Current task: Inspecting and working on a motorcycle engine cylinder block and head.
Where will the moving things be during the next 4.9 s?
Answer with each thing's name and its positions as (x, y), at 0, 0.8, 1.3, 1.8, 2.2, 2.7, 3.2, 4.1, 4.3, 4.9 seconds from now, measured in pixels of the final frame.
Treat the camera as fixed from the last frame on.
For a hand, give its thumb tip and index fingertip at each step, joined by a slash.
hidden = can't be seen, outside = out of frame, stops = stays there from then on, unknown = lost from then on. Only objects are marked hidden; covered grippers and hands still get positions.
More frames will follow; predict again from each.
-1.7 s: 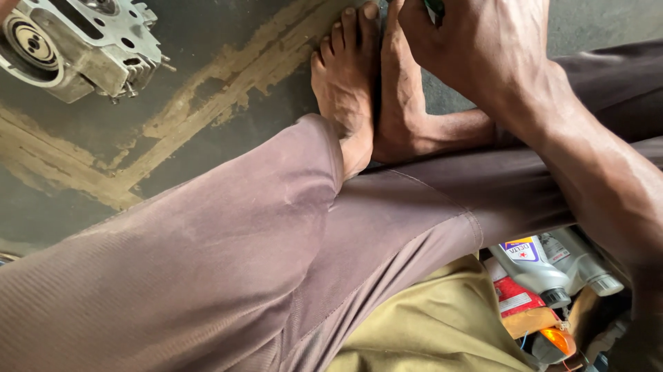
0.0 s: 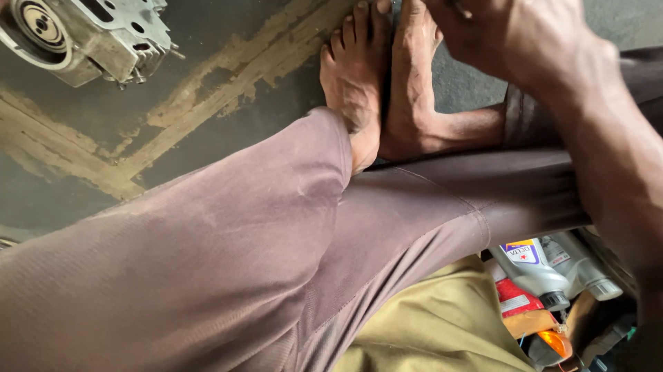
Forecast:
green-handled scraper tool: hidden (445, 1) (448, 11) (437, 1) outside outside outside outside stops
right hand: outside/(458, 3) outside/(443, 5) outside/(439, 5) outside/(435, 0) outside outside outside outside outside outside

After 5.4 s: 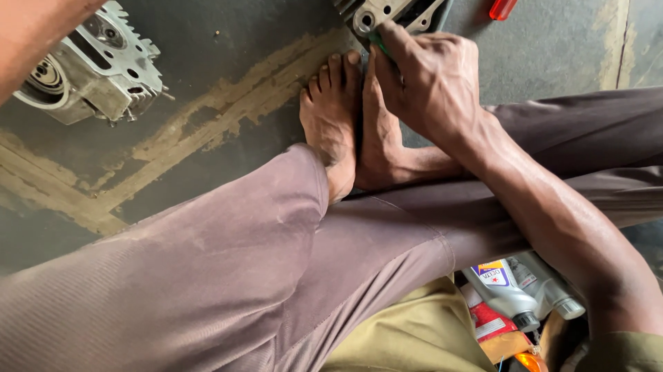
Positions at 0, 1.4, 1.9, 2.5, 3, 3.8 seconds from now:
green-handled scraper tool: (379, 43) (382, 49) (385, 38) (392, 36) (408, 47) (426, 51)
right hand: (379, 49)/(387, 43) (376, 49)/(376, 28) (379, 40)/(379, 33) (385, 41)/(385, 33) (391, 45)/(396, 43) (409, 42)/(416, 49)

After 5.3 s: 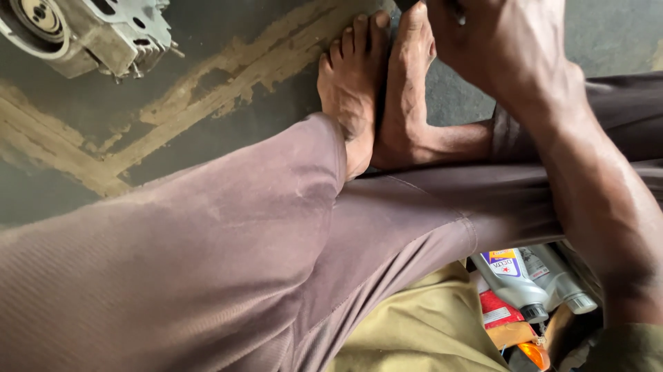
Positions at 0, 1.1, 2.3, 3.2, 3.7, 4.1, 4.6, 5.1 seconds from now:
green-handled scraper tool: (458, 12) hidden (449, 19) (440, 12) (444, 15) (442, 13) outside (430, 3)

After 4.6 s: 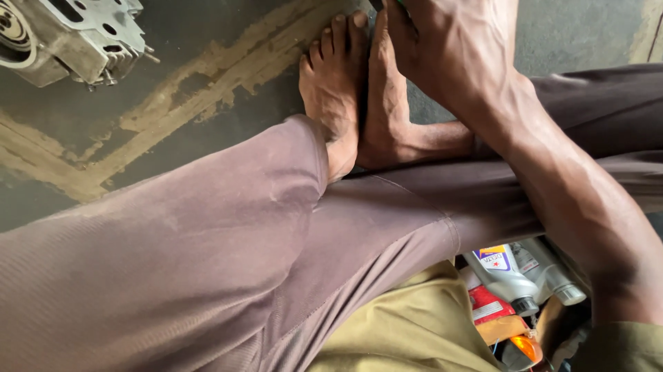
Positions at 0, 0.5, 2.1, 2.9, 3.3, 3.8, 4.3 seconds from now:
green-handled scraper tool: (403, 6) (401, 9) (406, 21) (403, 19) (411, 19) stops
right hand: (400, 9)/(396, 4) (399, 12)/(396, 11) (386, 7)/(396, 15) (389, 8)/(403, 20) (399, 7)/(412, 24) (401, 9)/(412, 24) outside/(413, 21)

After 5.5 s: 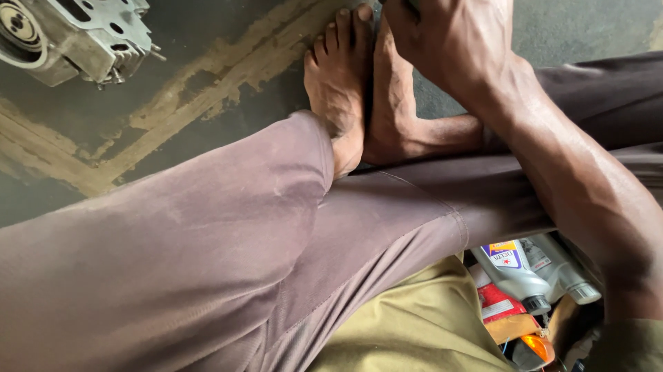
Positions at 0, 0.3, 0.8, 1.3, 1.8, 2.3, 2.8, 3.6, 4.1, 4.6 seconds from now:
green-handled scraper tool: (411, 9) (413, 7) (415, 9) outside outside outside outside outside outside outside
right hand: outside/(412, 13) outside/(414, 11) outside/(421, 12) outside outside outside outside outside outside outside

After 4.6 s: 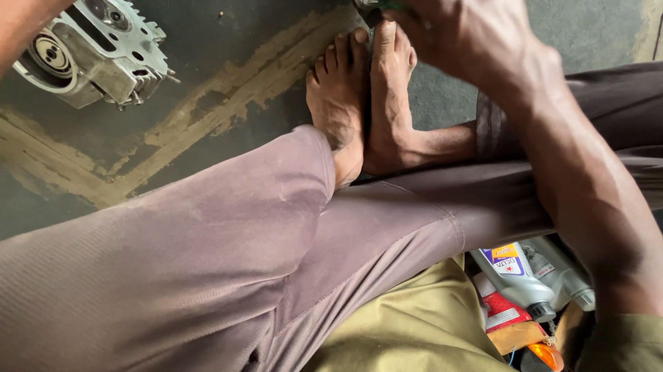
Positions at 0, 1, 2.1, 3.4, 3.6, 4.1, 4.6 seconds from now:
green-handled scraper tool: (394, 6) (414, 17) hidden (402, 21) (399, 21) (400, 25) (406, 24)

